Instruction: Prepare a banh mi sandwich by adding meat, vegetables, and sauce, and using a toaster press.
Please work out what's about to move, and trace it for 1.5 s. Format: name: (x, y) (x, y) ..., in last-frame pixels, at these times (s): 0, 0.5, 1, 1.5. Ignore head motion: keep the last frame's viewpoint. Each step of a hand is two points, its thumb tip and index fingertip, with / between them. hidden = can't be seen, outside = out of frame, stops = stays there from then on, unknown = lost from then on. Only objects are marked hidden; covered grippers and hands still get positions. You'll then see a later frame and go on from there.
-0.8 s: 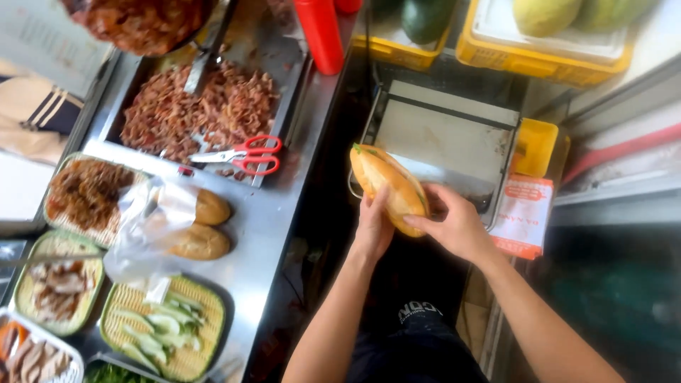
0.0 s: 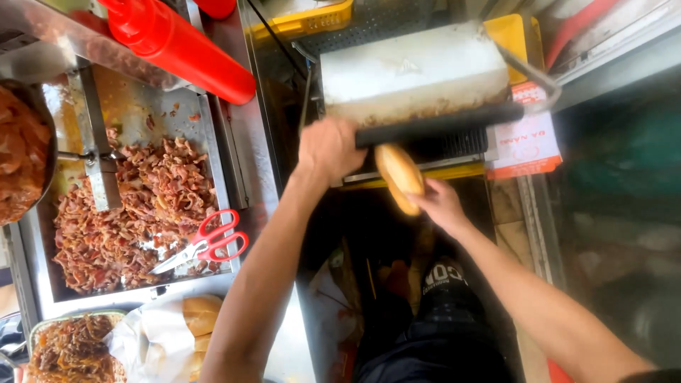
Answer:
metal toaster press lid with black handle: (415, 80) (412, 71) (384, 112) (333, 193)
left hand: (359, 154)/(350, 141) (361, 145)/(354, 138) (361, 207)/(355, 195) (181, 361)/(140, 375)
right hand: (407, 199)/(419, 180) (376, 145)/(383, 148) (379, 221)/(378, 219) (229, 294)/(230, 287)

